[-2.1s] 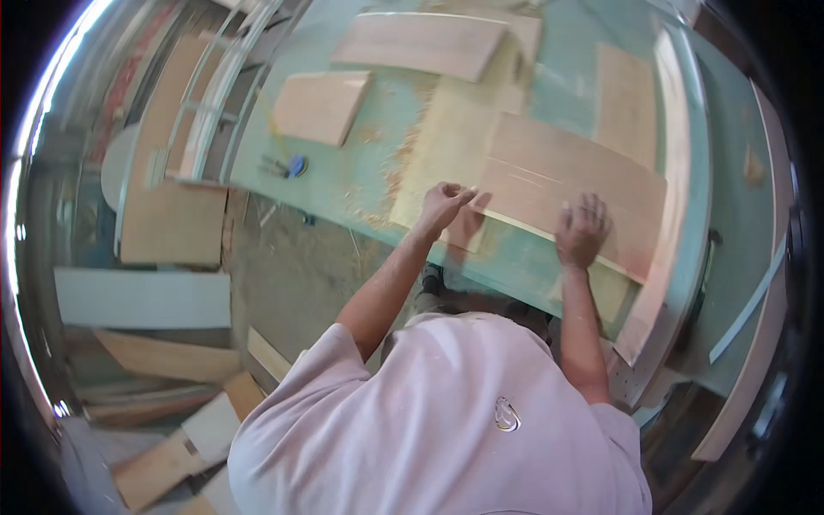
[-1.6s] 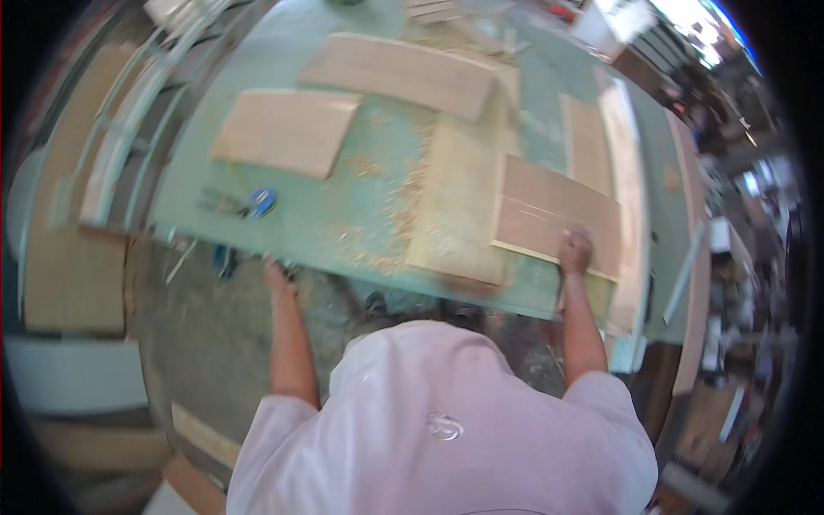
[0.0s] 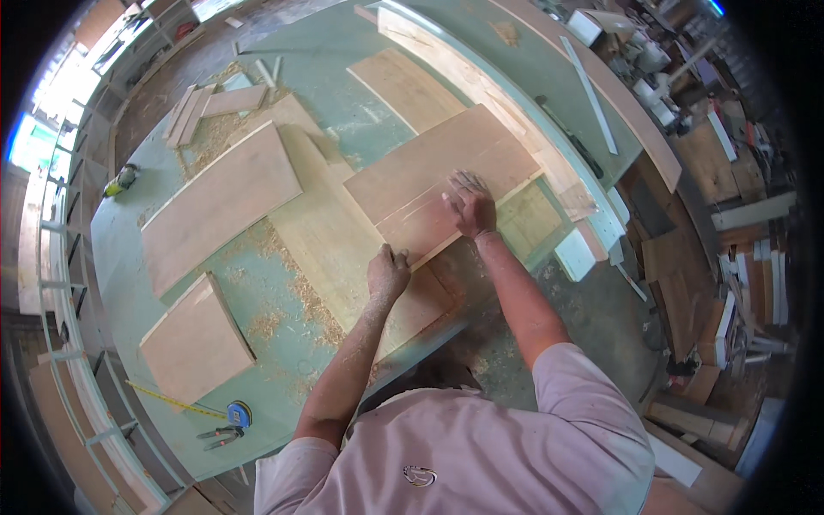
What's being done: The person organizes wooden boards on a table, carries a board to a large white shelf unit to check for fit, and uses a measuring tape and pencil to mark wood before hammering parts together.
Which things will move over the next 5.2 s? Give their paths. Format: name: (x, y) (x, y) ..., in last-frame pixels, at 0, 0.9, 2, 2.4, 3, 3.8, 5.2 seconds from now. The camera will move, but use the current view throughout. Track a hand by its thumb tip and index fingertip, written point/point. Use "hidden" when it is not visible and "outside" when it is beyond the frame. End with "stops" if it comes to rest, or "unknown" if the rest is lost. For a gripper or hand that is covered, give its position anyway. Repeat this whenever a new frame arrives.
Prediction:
plywood panel with pale edge strip: (440, 180) (430, 168) (429, 163) (430, 165) (428, 163) (424, 160) (407, 146)
left hand: (404, 252)/(394, 259) (395, 233)/(390, 237) (401, 241)/(376, 243) (403, 239)/(378, 238) (400, 235)/(375, 233) (397, 234)/(374, 229) (321, 266)/(314, 280)
right hand: (448, 196)/(454, 178) (439, 178)/(443, 162) (435, 175)/(441, 159) stops

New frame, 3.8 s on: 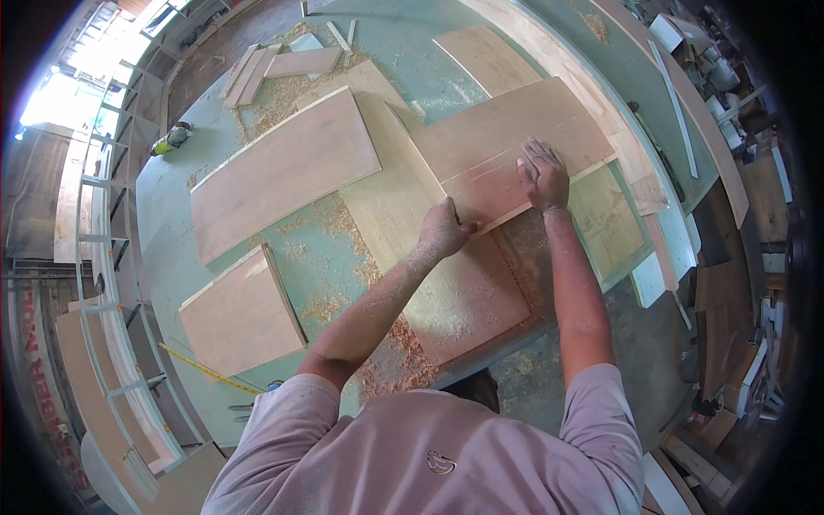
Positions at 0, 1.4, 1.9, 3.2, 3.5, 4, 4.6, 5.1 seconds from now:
plywood panel with pale edge strip: (514, 152) (494, 133) (485, 121) (460, 95) stops
left hand: (477, 228)/(453, 219) (392, 254)/(382, 267) (334, 303)/(334, 320) (340, 308)/(335, 324) stops

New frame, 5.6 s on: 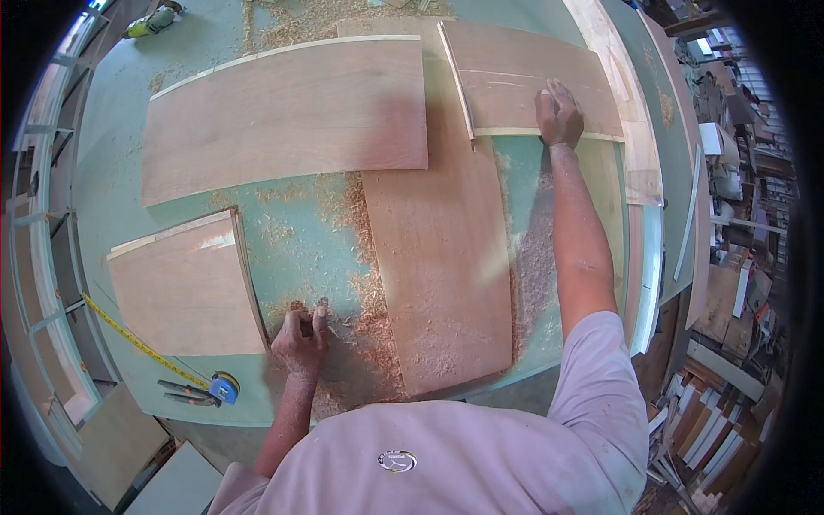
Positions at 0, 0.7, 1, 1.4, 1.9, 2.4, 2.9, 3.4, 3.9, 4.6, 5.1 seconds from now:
plywood panel with pale edge strip: (536, 79) (516, 32) (519, 32) (531, 21) (656, 20) hidden outside (188, 472) (155, 438) (82, 341) (56, 284)
left hand: (320, 309)/(308, 324) (285, 440)/(301, 449) (283, 435)/(303, 442) (280, 437)/(300, 434) (235, 431)/(236, 397) (252, 395)/(252, 365) (278, 395)/(290, 378) (216, 491)/(214, 477) (182, 457)/(185, 451) (139, 387)/(145, 390) (59, 295)/(65, 293)
right hand: (547, 93)/(550, 82) (537, 53)/(544, 50) (535, 69)/(535, 77) (551, 27)/(545, 35) (707, 118)/(702, 116) (752, 397)/(756, 379) outside (185, 481)/(182, 469) (143, 438)/(146, 432) (83, 348)/(85, 338) (52, 295)/(58, 289)

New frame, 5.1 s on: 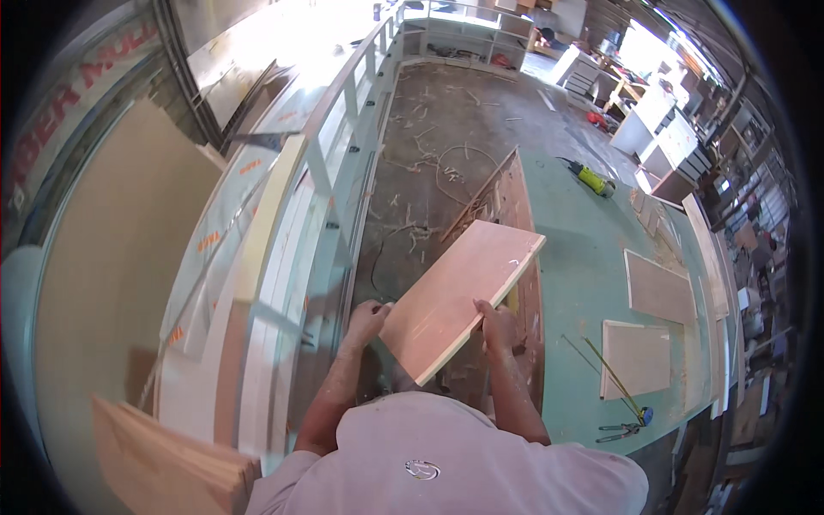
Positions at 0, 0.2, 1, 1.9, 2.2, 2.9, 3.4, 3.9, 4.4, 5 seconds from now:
plywood panel with pale edge strip: (461, 294) (458, 250) (438, 105) (460, 58) (460, 42) (454, 22) (459, 18) (453, 17) (449, 18) (444, 19)
left hand: (390, 306)/(380, 311) (427, 260)/(416, 259) (414, 103)/(415, 102) (427, 50)/(423, 57) (426, 38)/(427, 45) (433, 13)/(436, 21) (444, 13)/(445, 17) (439, 12)/(439, 13) (434, 1)/(432, 0) (441, 1)/outside
right hand: (480, 301)/(479, 303) (468, 257)/(467, 260) (468, 119)/(468, 125) (473, 70)/(472, 72) (468, 49)/(468, 50) (473, 33)/(469, 34) (471, 24)/(471, 24) (465, 24)/(462, 24) (460, 21)/(460, 21) (451, 22)/(452, 23)

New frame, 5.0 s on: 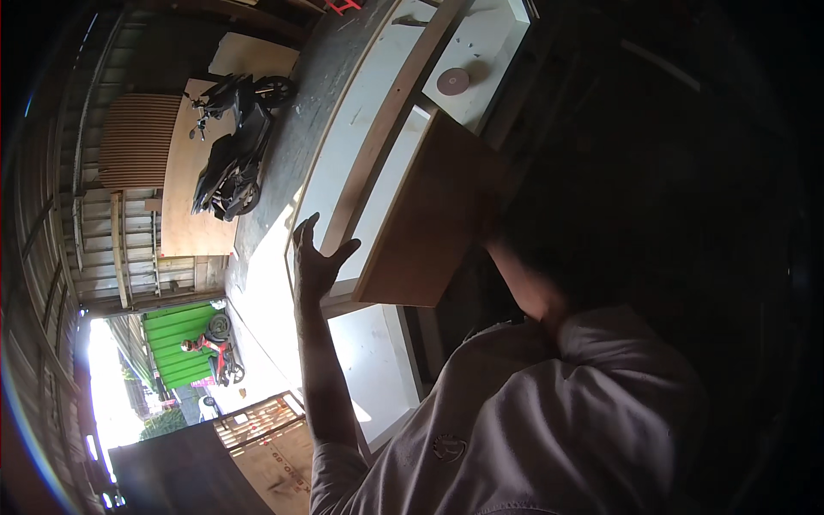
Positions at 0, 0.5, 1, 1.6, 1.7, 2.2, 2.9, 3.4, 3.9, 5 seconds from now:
plywood panel with pale edge strip: (431, 212) (412, 202) (403, 206) (404, 205) (402, 206) (407, 197) (392, 221) (395, 216) (394, 218) (401, 206)
left hand: (358, 246)/(316, 215) (377, 208)/(364, 182) (373, 206)/(363, 187) (372, 202)/(364, 188) (370, 204)/(363, 187) (375, 194)/(367, 179) (378, 197)/(363, 182) (379, 188)/(366, 175) (378, 190)/(366, 180) (374, 201)/(367, 179)
right hand: (469, 195)/(462, 186) (453, 187)/(449, 177) (443, 186)/(438, 176) (434, 189)/(430, 189) (433, 190)/(429, 189) (436, 182)/(432, 179) (428, 215)/(424, 212) (423, 208)/(419, 202) (417, 227)/(419, 207) (423, 215)/(421, 214)

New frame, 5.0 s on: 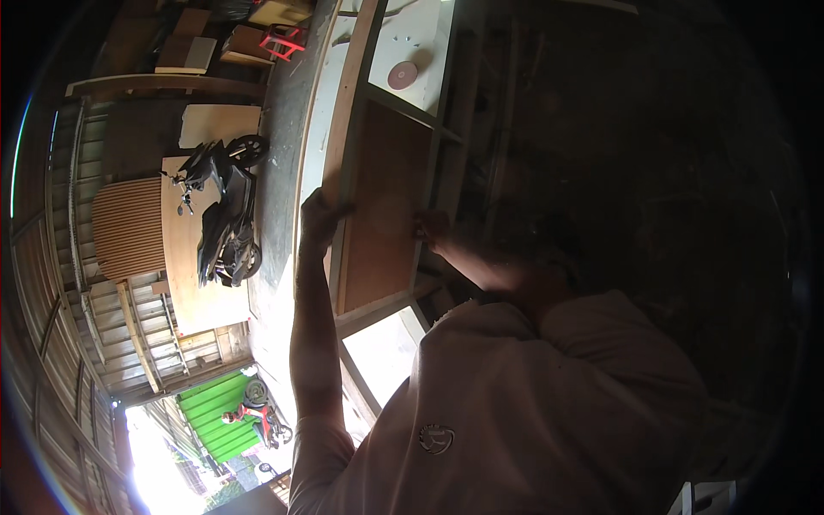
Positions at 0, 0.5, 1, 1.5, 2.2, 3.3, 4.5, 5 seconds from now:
right hand: (413, 214)/(411, 214) (404, 213)/(407, 223) (409, 223)/(409, 227) (411, 224)/(409, 227) (417, 229)/(410, 217) (415, 232)/(410, 220) (410, 213)/(408, 210) (408, 242)/(405, 239)

